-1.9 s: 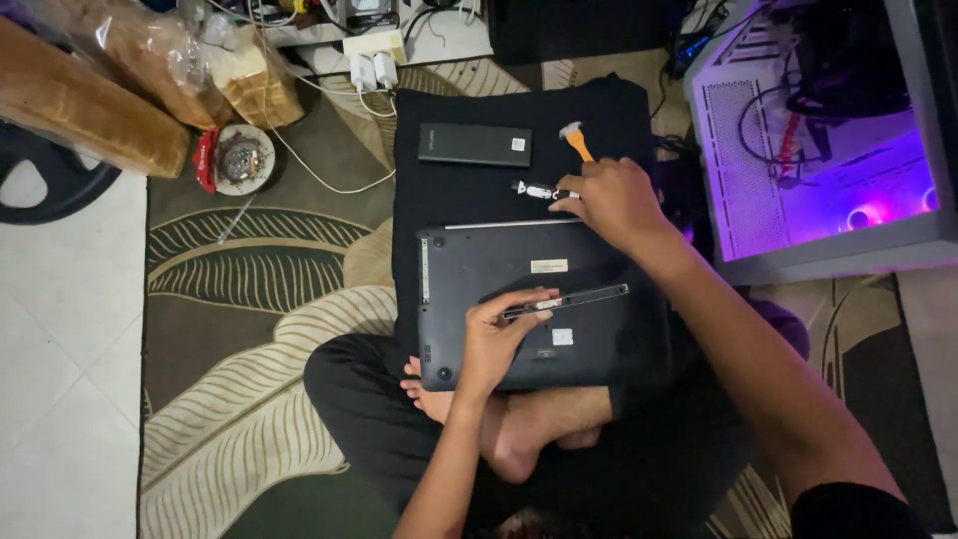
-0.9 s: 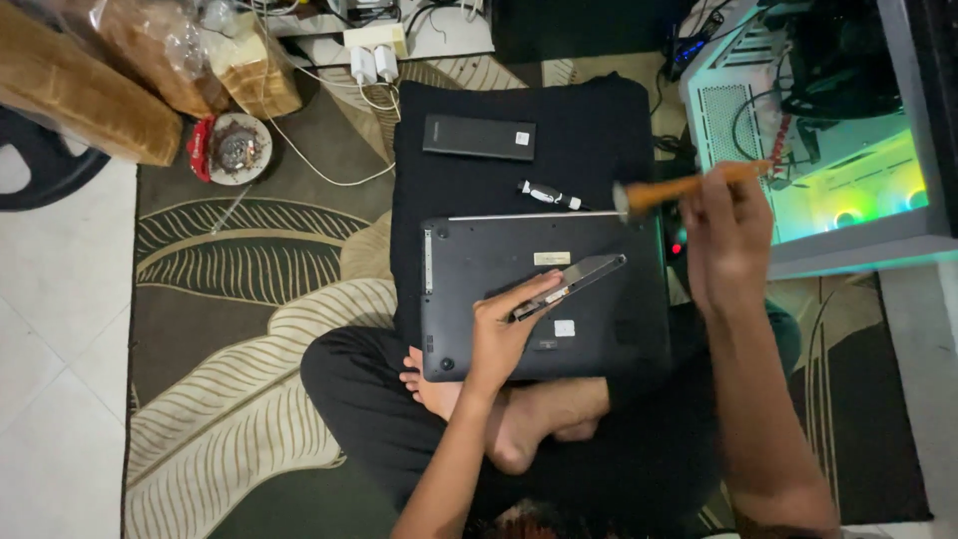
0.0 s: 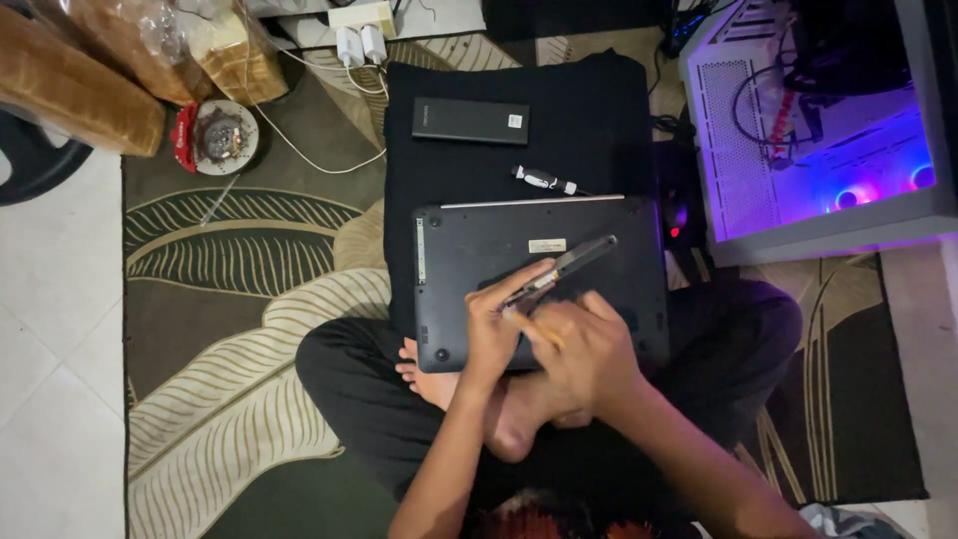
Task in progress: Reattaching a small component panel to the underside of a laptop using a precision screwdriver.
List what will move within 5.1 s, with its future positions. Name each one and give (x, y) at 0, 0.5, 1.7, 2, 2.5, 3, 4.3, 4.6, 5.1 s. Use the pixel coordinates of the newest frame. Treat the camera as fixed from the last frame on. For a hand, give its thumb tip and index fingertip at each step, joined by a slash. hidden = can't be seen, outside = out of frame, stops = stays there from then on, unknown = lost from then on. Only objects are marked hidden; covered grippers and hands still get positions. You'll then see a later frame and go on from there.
silver slim optical drive: (561, 269) (544, 262) (591, 113) stops
orange-handled tool: (542, 332) (658, 238) (581, 158) (561, 140) (480, 166) stops
black and white precision screwdriver: (545, 180) (545, 180) (545, 180) (545, 180) (606, 165) (669, 149) (701, 175) (694, 174) (690, 172)
left hand: (552, 288)/(554, 268) (530, 285)/(523, 261) (535, 268)/(543, 264) (534, 268)/(542, 262) (533, 269)/(541, 263) (529, 267)/(536, 254) (498, 253)/(478, 206) stops
right hand: (531, 326)/(536, 321) (613, 248)/(643, 266) (583, 137)/(600, 152) (547, 153)/(567, 141) (506, 169)/(517, 147) (692, 121)/(702, 105) (673, 178)/(736, 158) (666, 174)/(724, 153) (652, 174)/(717, 150)

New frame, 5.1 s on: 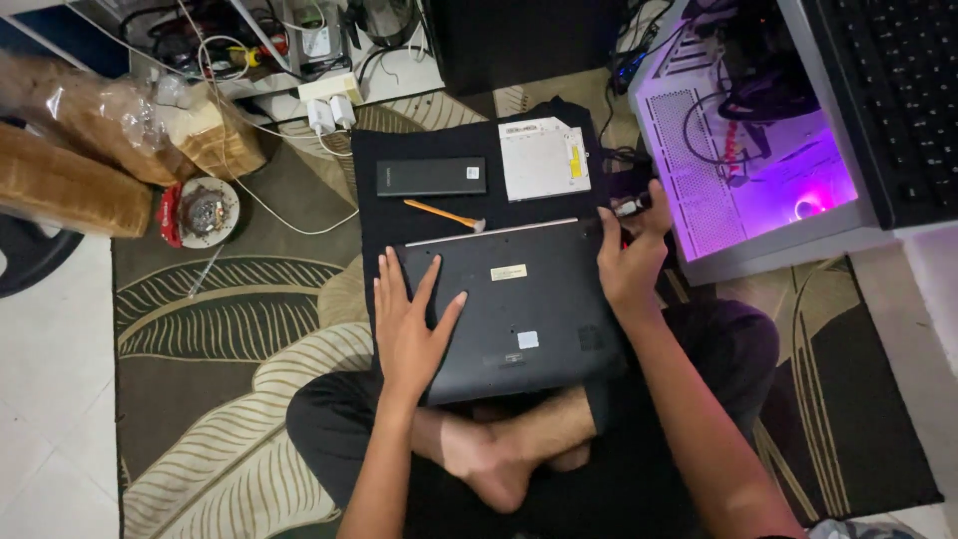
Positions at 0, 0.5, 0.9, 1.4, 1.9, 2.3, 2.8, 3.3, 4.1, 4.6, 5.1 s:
black and white precision screwdriver: (633, 205) (642, 202) (631, 204) (637, 204) (636, 203) (632, 207) (632, 202) (618, 202) (550, 219) (507, 229) (505, 229)
right hand: (602, 209)/(657, 183) (611, 210)/(675, 181) (601, 211)/(662, 184) (611, 209)/(668, 181) (610, 213)/(662, 187) (605, 211)/(667, 183) (610, 211)/(666, 184) (601, 209)/(643, 181) (492, 242)/(492, 214) (495, 239)/(502, 207) (495, 239)/(495, 207)

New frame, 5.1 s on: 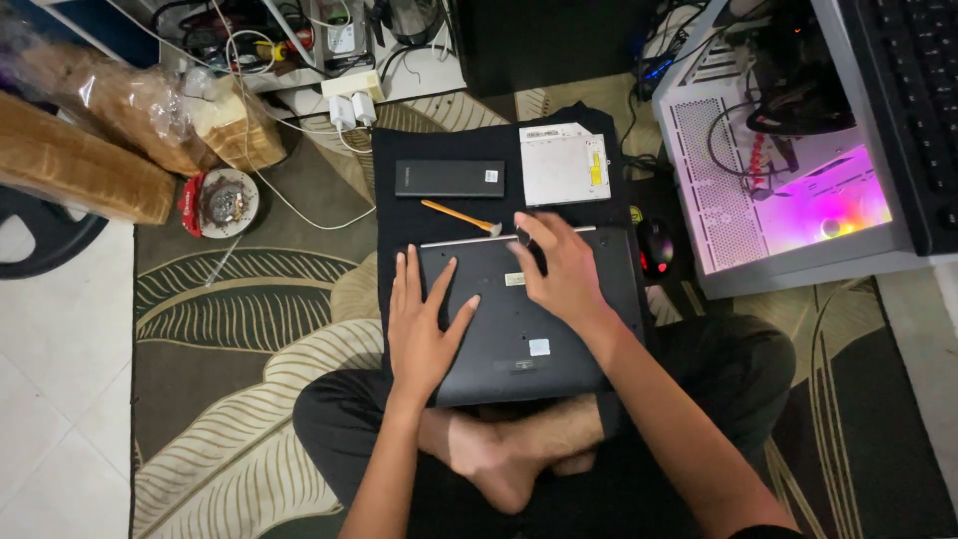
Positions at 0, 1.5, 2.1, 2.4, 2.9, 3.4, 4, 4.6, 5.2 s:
black and white precision screwdriver: (525, 235) (455, 222) (454, 217) (454, 220) (454, 221) (453, 218) (453, 220) (454, 216) (461, 218)
right hand: (513, 244)/(517, 212) (442, 239)/(461, 186) (446, 238)/(456, 181) (436, 245)/(453, 185) (429, 245)/(451, 184) (432, 241)/(449, 182) (437, 242)/(450, 187) (447, 235)/(452, 183) (454, 234)/(472, 187)

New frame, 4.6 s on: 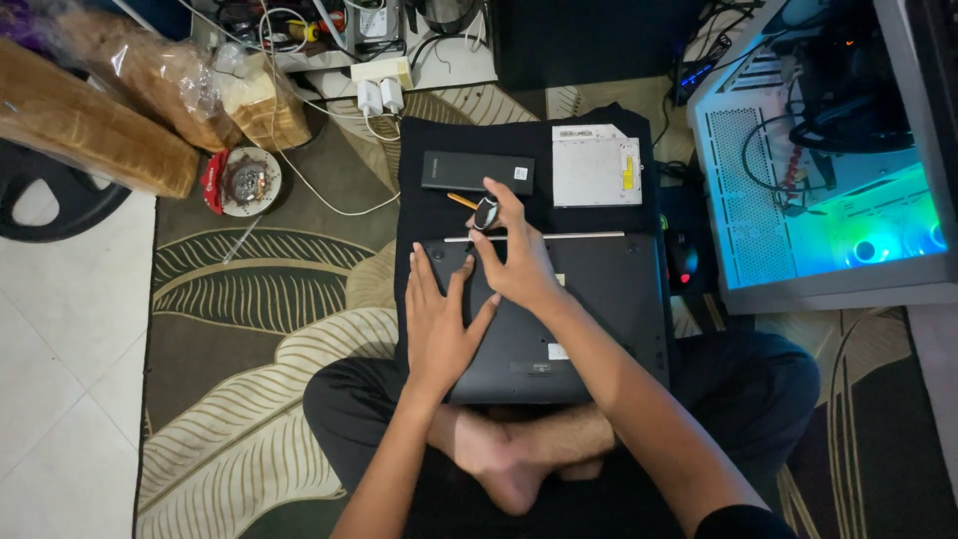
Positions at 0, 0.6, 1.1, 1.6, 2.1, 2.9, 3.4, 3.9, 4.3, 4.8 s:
black and white precision screwdriver: (485, 213) (492, 215) (432, 209) (428, 219) (426, 225) (429, 214) (430, 217) (459, 206) (591, 297) (557, 332)
left hand: (499, 298)/(470, 261) (500, 298)/(469, 261) (494, 301)/(461, 256) (492, 302)/(457, 255) (494, 304)/(455, 258) (495, 302)/(456, 254) (495, 303)/(457, 254) (494, 301)/(462, 264) (500, 300)/(495, 261) (513, 308)/(496, 261)
right hand: (475, 231)/(486, 178) (482, 230)/(506, 184) (425, 227)/(430, 177) (422, 238)/(417, 198) (403, 248)/(406, 188) (424, 235)/(417, 185) (425, 236)/(416, 186) (441, 231)/(460, 182) (565, 317)/(621, 273) (541, 340)/(563, 320)

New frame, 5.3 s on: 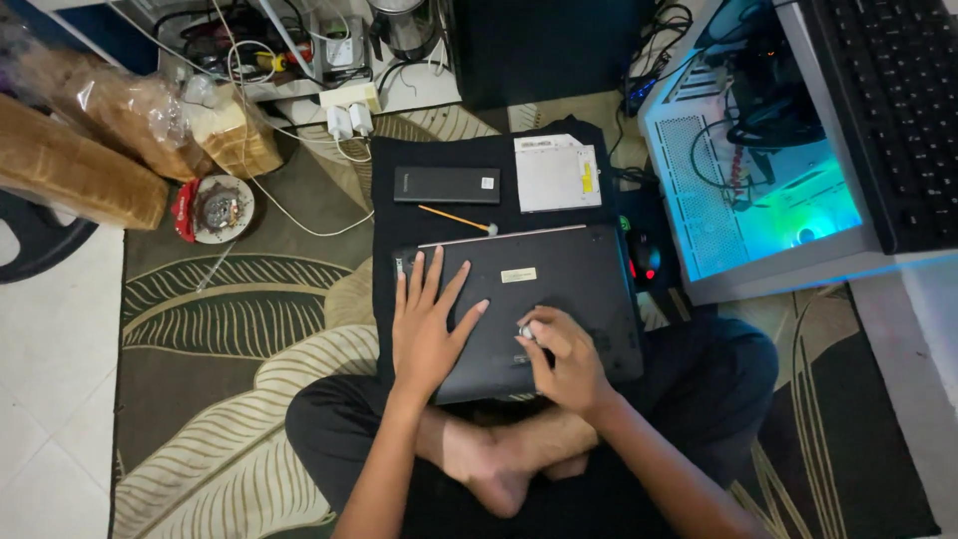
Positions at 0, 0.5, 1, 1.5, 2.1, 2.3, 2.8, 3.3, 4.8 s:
black and white precision screwdriver: (528, 329) (527, 332) (529, 333) (529, 334) (652, 317) (684, 318) (658, 308) (655, 310) (676, 318)
right hand: (520, 338)/(528, 318) (522, 339)/(528, 324) (520, 340)/(526, 328) (523, 345)/(524, 334) (612, 321)/(684, 305) (654, 321)/(727, 304) (638, 317)/(682, 291) (637, 320)/(677, 293) (643, 326)/(699, 298)

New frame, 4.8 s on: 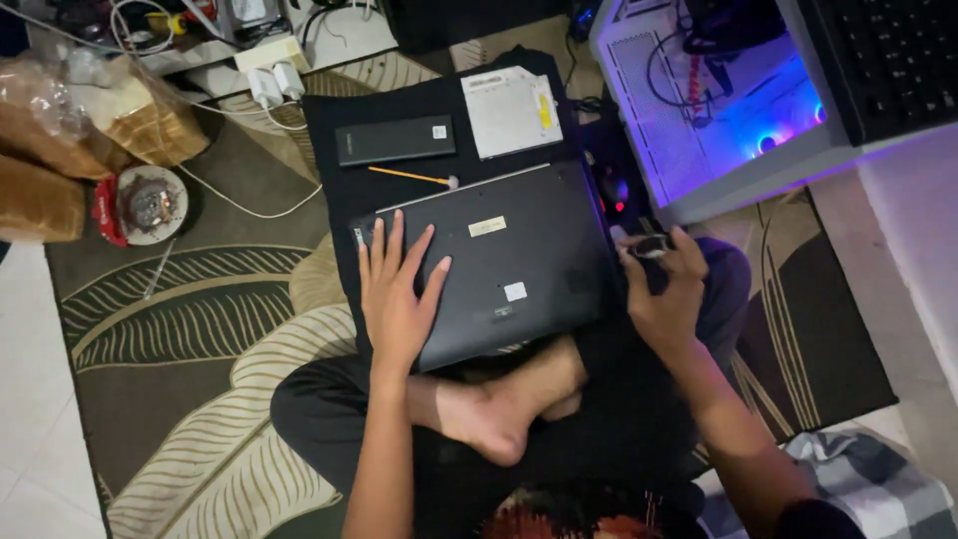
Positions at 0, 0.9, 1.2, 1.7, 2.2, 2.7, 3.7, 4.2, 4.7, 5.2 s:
black and white precision screwdriver: (650, 246) (638, 297) (646, 293) (653, 292) (584, 312) (578, 309) (578, 309) (601, 311) (501, 331) (494, 337)
left hand: (448, 261)/(432, 229) (447, 259)/(435, 229) (445, 258)/(435, 228) (447, 258)/(434, 230) (445, 258)/(433, 230) (445, 260)/(431, 229) (443, 263)/(429, 233) (443, 262)/(431, 234) (446, 260)/(432, 230) (402, 261)/(397, 232)
right hand: (618, 260)/(671, 222) (618, 305)/(665, 268) (630, 306)/(674, 270) (620, 302)/(679, 276) (568, 318)/(599, 292) (565, 325)/(591, 290) (565, 321)/(590, 294) (571, 327)/(623, 293) (490, 345)/(507, 313) (476, 356)/(474, 343)

